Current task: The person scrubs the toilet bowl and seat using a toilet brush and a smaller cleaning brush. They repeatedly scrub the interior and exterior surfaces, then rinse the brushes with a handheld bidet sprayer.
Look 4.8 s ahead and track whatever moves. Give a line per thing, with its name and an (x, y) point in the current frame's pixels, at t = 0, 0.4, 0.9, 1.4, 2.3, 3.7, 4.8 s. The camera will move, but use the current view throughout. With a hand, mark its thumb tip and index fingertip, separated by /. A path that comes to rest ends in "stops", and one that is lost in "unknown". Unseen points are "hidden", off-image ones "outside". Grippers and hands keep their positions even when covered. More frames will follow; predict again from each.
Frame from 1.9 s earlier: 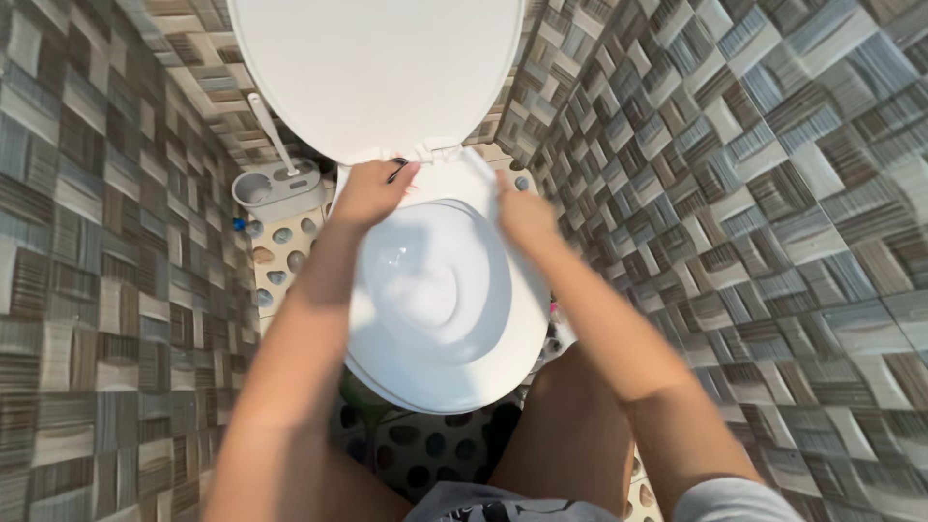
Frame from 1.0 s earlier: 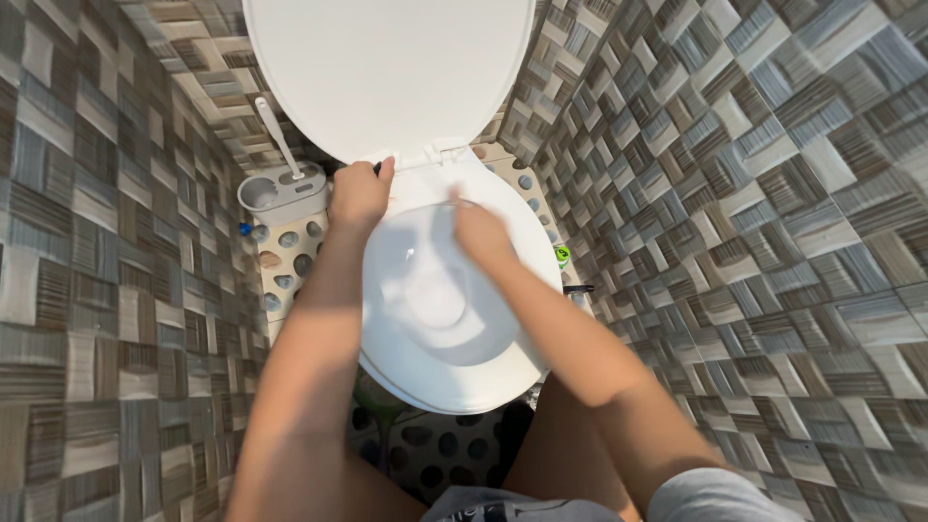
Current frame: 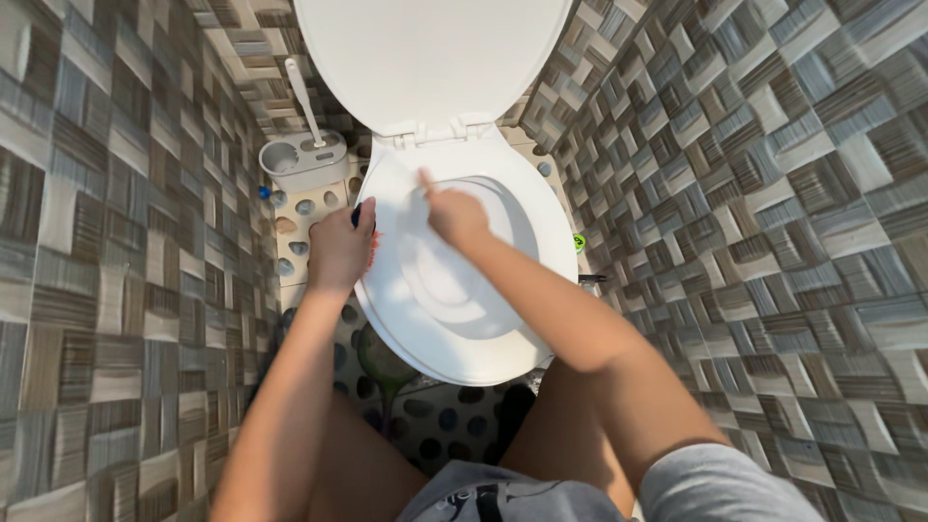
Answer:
small white cleaning brush: (413, 168) (386, 224) (425, 191) (427, 193) (473, 173) (488, 172) (545, 179)
black scrub brush with orange bristles: (365, 232) (360, 224) (362, 226) (363, 225) (348, 251) (352, 264) (347, 274)
left hand: (374, 199)/(370, 237) (373, 204)/(371, 241) (373, 202)/(370, 240) (376, 207)/(376, 245) (418, 258)/(390, 267) (422, 270)/(398, 282) (413, 261)/(388, 282)
right hand: (438, 216)/(421, 180) (438, 237)/(422, 207) (447, 241)/(442, 206) (426, 250)/(434, 221) (512, 180)/(490, 162) (515, 176)/(513, 169) (562, 194)/(556, 180)

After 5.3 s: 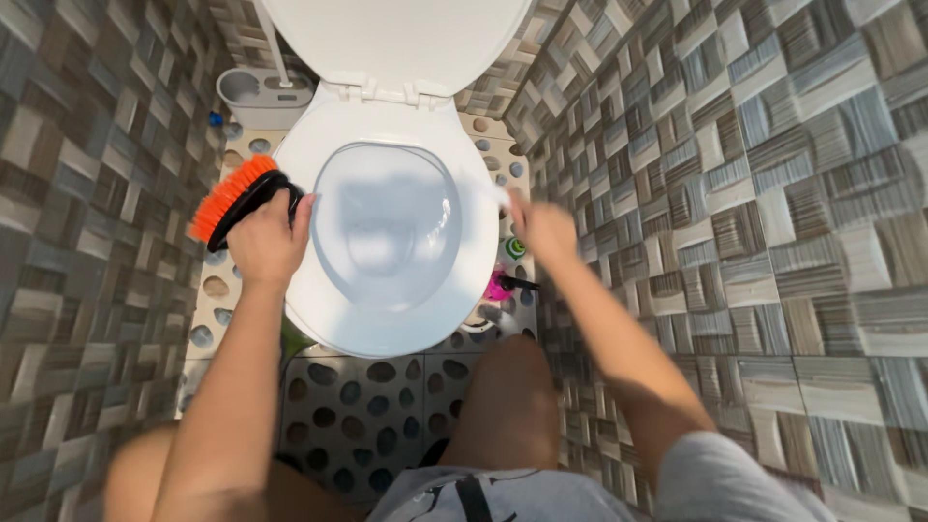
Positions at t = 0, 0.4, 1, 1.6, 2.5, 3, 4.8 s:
small white cleaning brush: (494, 193) (490, 208) (489, 274) (462, 239) (326, 223) (276, 158) hidden
black scrub brush with orange bristles: (239, 202) (236, 196) (230, 188) (233, 195) (171, 155) (159, 162) (219, 215)
left hand: (312, 195)/(287, 214) (307, 190)/(283, 209) (302, 180)/(279, 194) (311, 206)/(283, 210) (198, 165)/(209, 175) (183, 168)/(198, 183) (281, 237)/(271, 232)
right hand: (511, 208)/(512, 196) (506, 240)/(510, 229) (498, 285)/(501, 269) (481, 272)/(487, 267) (370, 246)/(341, 232) (309, 177)/(289, 164) unknown

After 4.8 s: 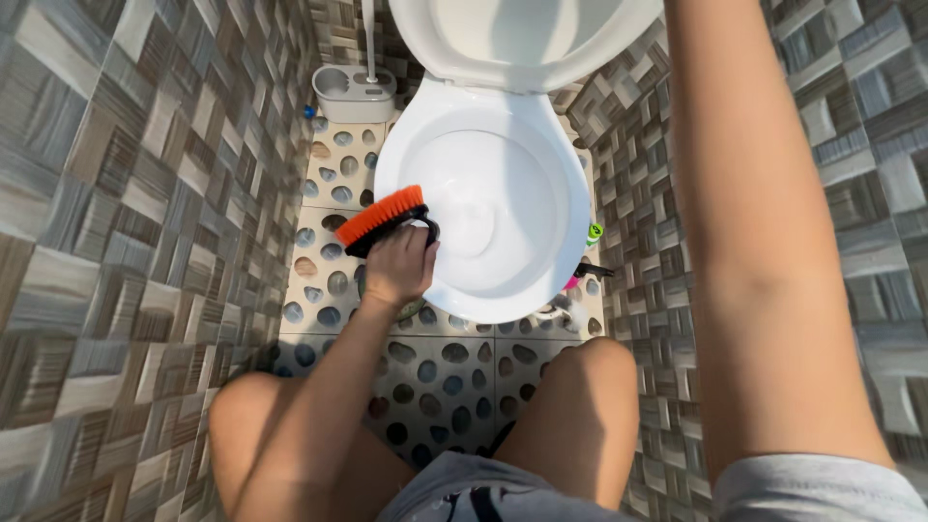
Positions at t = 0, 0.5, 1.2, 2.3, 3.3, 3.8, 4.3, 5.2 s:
small white cleaning brush: hidden (481, 33) (430, 130) (512, 90) (476, 96) (536, 116) (546, 167) (526, 266)
black scrub brush with orange bristles: (384, 220) (390, 222) (336, 154) (380, 143) (388, 149) (377, 147) (374, 149) (313, 357)
green and purple water dipper: (407, 309) (407, 309) (407, 309) (407, 309) (407, 309) (407, 309) (407, 309) (374, 300)
left hand: (436, 245)/(426, 240) (443, 246)/(431, 242) (391, 176)/(377, 173) (420, 188)/(415, 179) (425, 194)/(420, 186) (421, 190)/(414, 181) (417, 185)/(413, 176) (374, 358)/(335, 334)

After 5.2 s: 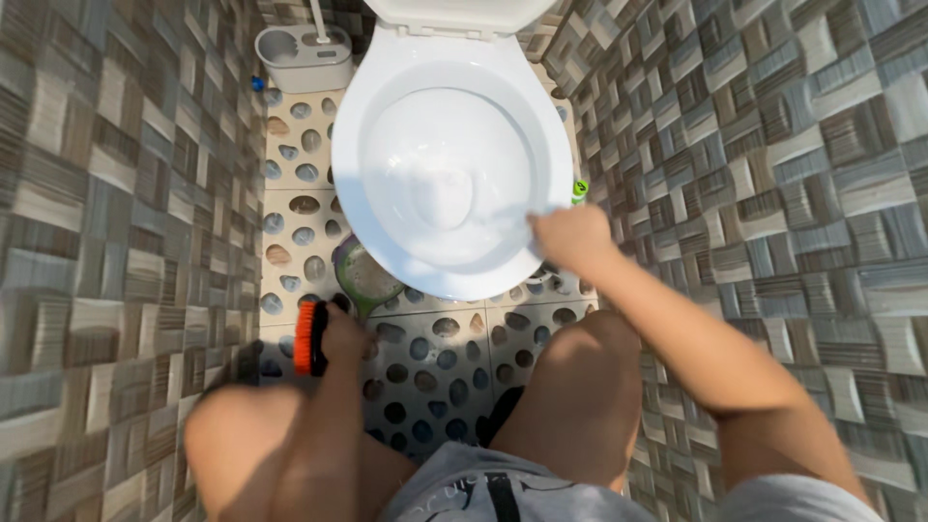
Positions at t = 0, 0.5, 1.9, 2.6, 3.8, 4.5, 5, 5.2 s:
small white cleaning brush: (515, 220) (483, 211) (487, 112) (439, 103) (492, 247) (444, 220) (476, 104) (457, 79)
black scrub brush with orange bristles: (312, 336) (254, 329) (161, 284) (325, 352) (293, 215) (410, 178) (471, 196) (456, 202)
green and purple water dipper: (367, 274) (314, 221) (276, 94) (344, 241) (388, 279) stops
left hand: (374, 331)/(332, 312) (322, 295)/(286, 286) (267, 207)/(222, 184) (363, 301)/(334, 304) (316, 219)/(297, 213) (426, 176)/(412, 180) (481, 141)/(470, 154) (478, 109)/(470, 122)
right hand: (547, 224)/(535, 213) (515, 220)/(503, 215) (529, 103)/(511, 89) (483, 117)/(470, 117) (546, 239)/(543, 237) (482, 227)/(464, 219) (478, 188)/(479, 161) (468, 188)/(477, 169)

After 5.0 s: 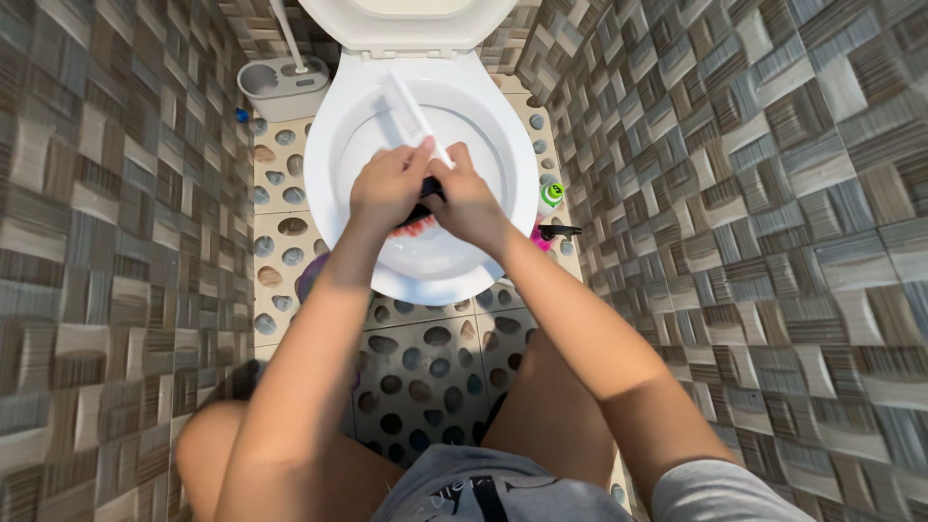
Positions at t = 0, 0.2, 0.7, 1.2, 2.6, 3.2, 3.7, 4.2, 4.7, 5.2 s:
small white cleaning brush: (412, 113) (392, 88) (352, 132) (325, 131) (335, 124) (322, 116) (321, 122) (298, 123) (298, 119) (312, 119)
black scrub brush with orange bristles: (420, 207) (407, 216) (385, 239) (360, 177) (399, 130) (451, 84) (361, 95) (434, 247) (394, 105) (356, 55)
left hand: (424, 150)/(415, 164) (417, 117)/(412, 130) (339, 164)/(327, 162) (322, 169)/(311, 164) (330, 164)/(317, 160) (324, 160)/(311, 156) (321, 162)/(307, 157) (322, 174)/(279, 156) (327, 177)/(283, 161) (324, 176)/(289, 155)
right hand: (427, 199)/(423, 172) (417, 200)/(424, 179) (390, 247)/(397, 235) (358, 203)/(358, 188) (382, 157)/(408, 148) (421, 101)/(434, 105) (369, 117)/(377, 100) (449, 268)/(435, 227) (408, 97)/(394, 91) (402, 74)/(375, 48)

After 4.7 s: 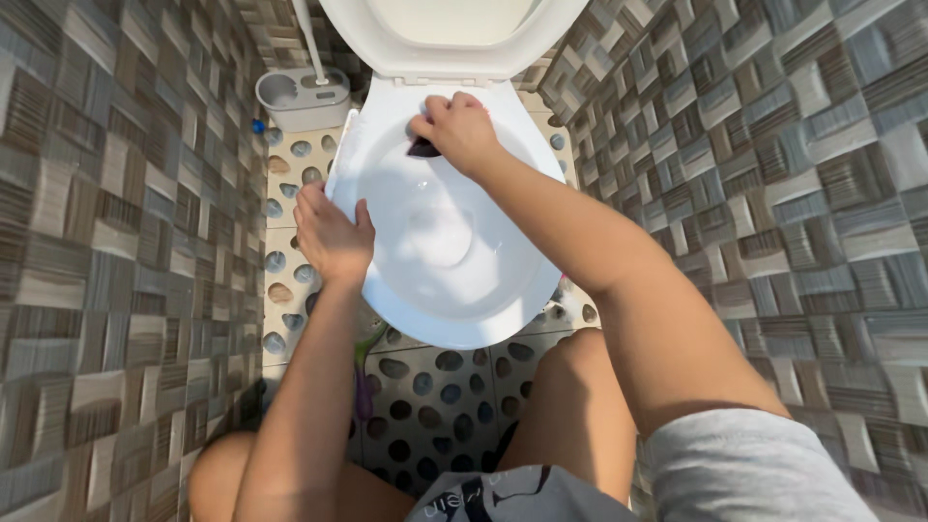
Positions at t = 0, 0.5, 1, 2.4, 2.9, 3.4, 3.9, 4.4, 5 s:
small white cleaning brush: (342, 149) (356, 150) (346, 157) (338, 153) (337, 158) (328, 154) (328, 151) (331, 142) (254, 171)
black scrub brush with orange bristles: (432, 139) (402, 92) (442, 93) (316, 16) outside outside outside (422, 89) (328, 202)
left hand: (363, 205)/(324, 187) (361, 204)/(331, 182) (358, 205)/(326, 187) (361, 203)/(321, 187) (365, 205)/(319, 193) (360, 201)/(315, 191) (364, 197)/(320, 187) (361, 196)/(315, 184) (251, 220)/(259, 218)
right hand: (447, 133)/(434, 126) (443, 112)/(421, 86) (468, 101)/(453, 83) (353, 26)/outside unknown

